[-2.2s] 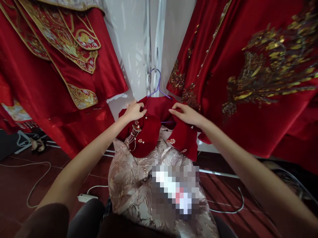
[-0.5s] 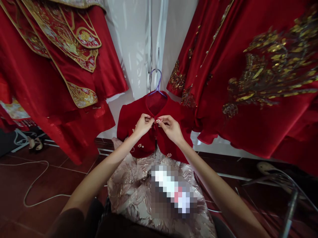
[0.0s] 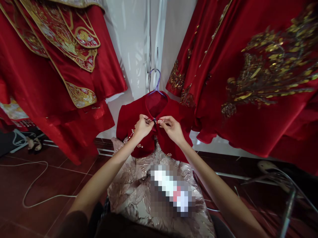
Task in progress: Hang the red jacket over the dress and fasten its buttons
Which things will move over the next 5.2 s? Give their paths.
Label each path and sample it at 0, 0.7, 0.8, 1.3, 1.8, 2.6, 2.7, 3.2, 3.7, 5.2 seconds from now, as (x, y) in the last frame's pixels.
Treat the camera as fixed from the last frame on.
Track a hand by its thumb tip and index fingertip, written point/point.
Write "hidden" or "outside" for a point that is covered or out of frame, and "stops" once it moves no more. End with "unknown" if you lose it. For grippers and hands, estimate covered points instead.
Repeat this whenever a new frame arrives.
left hand: (153, 122)/(148, 119) (154, 123)/(153, 121) (154, 123)/(154, 120) (152, 123)/(154, 122) (151, 129)/(150, 124) (155, 131)/(157, 127) (153, 129)/(156, 126) (149, 136)/(148, 137) (144, 138)/(145, 136) (136, 129)/(137, 127)
right hand: (161, 122)/(161, 120) (157, 121)/(156, 119) (157, 121)/(156, 119) (154, 123)/(156, 119) (154, 129)/(160, 120) (162, 133)/(163, 134) (166, 133)/(167, 136) (165, 134)/(166, 132) (146, 139)/(148, 133) (140, 130)/(142, 126)

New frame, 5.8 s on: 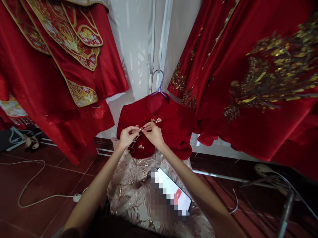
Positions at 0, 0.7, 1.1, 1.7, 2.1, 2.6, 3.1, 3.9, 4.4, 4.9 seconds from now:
left hand: (140, 132)/(139, 130) (142, 149)/(145, 146) (143, 149)/(143, 148) (141, 151)/(142, 149) (142, 151)/(142, 148) (142, 150)/(142, 148) (143, 151)/(143, 149) (143, 152)/(145, 149) (146, 152)/(145, 151) (150, 150)/(149, 151)
right hand: (143, 131)/(145, 128) (157, 148)/(160, 144) (160, 146)/(161, 141) (155, 149)/(158, 150) (145, 150)/(146, 146) (146, 150)/(145, 147) (146, 148)/(144, 147) (150, 154)/(150, 147) (150, 154)/(149, 148) (152, 157)/(153, 151)

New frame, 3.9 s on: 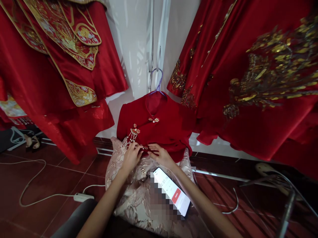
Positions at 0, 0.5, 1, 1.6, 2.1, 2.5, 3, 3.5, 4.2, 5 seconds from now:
red jacket with flower buttons: (156, 129) (156, 129) (156, 129) (158, 128) (159, 130) (160, 131) (159, 129) (159, 107) (123, 144) (122, 149)
shiny pale pink dress: (145, 184) (145, 184) (145, 184) (145, 184) (145, 184) (145, 184) (145, 184) (145, 184) (150, 165) (149, 168)
left hand: (142, 152)/(144, 149) (144, 151)/(143, 150) (148, 149)/(147, 150) (142, 131)/(141, 131) (157, 123)/(156, 120) (158, 122)/(158, 121) (150, 115)/(153, 110) (130, 110)/(132, 101) (117, 135)/(120, 132) (126, 125)/(127, 126)
right hand: (149, 153)/(148, 147) (148, 153)/(148, 147) (150, 157)/(151, 150) (151, 153)/(154, 149) (163, 164)/(166, 158) (170, 164)/(168, 156) unknown

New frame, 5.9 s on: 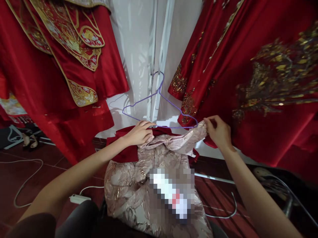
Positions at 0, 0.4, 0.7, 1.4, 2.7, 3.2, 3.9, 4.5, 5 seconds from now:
red jacket with flower buttons: (125, 152) (125, 152) (125, 152) (125, 152) (124, 141) (144, 133) (128, 127) (147, 115) (157, 115)
shiny pale pink dress: (149, 172) (149, 172) (149, 171) (150, 170) (150, 169) (152, 169) (145, 186) stops
left hand: (152, 135)/(152, 138) (152, 134)/(151, 137) (155, 135)/(155, 138) (126, 119)/(128, 119) (120, 118)/(120, 120) (148, 102)/(149, 101) (139, 107)/(139, 109) (138, 106)/(137, 106) (141, 110)/(141, 109)
right hand: (206, 121)/(206, 121) (207, 120)/(207, 121) (203, 113)/(203, 113) (191, 103)/(190, 105) (187, 106)/(187, 109) (186, 108)/(186, 112) (161, 115)/(167, 118) (181, 108)/(182, 104) (189, 118)/(192, 116)

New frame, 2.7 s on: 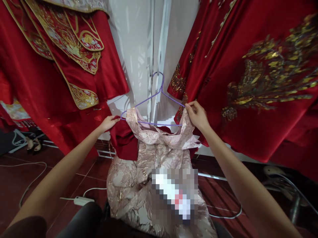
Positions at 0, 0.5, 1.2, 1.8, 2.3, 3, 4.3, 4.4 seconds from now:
red jacket with flower buttons: (124, 142) (143, 133) (128, 128) (147, 116) (156, 115) (158, 114) (158, 130) (158, 130)
shiny pale pink dress: (151, 169) (153, 169) (147, 186) stops
left hand: (121, 119)/(120, 121) (147, 103)/(148, 101) (139, 108)/(139, 109) (138, 107)/(137, 107) (141, 111)/(141, 109) (134, 99)/(134, 97) (153, 127)/(152, 124) (153, 127)/(153, 125)
right hand: (187, 105)/(187, 108) (185, 107)/(185, 111) (161, 115)/(167, 118) (181, 107)/(182, 103) (189, 118)/(192, 115) (169, 122)/(171, 119) (162, 126)/(163, 124) (162, 126)/(163, 124)

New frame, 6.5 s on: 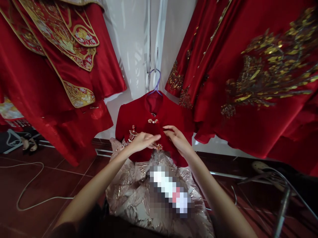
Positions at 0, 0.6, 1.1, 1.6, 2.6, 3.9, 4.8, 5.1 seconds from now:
left hand: (158, 136)/(157, 144) (140, 123)/(141, 125) (143, 134)/(142, 135) (137, 133)/(133, 131) (138, 133)/(137, 129) (138, 151)/(140, 150) (140, 152)/(141, 149) (140, 153)/(140, 150)
right hand: (166, 133)/(163, 128) (167, 130)/(168, 128) (153, 138)/(152, 135) (149, 138)/(149, 137) (142, 130)/(141, 126) (156, 147)/(157, 147) (144, 148)/(146, 147) (144, 152)/(144, 148)

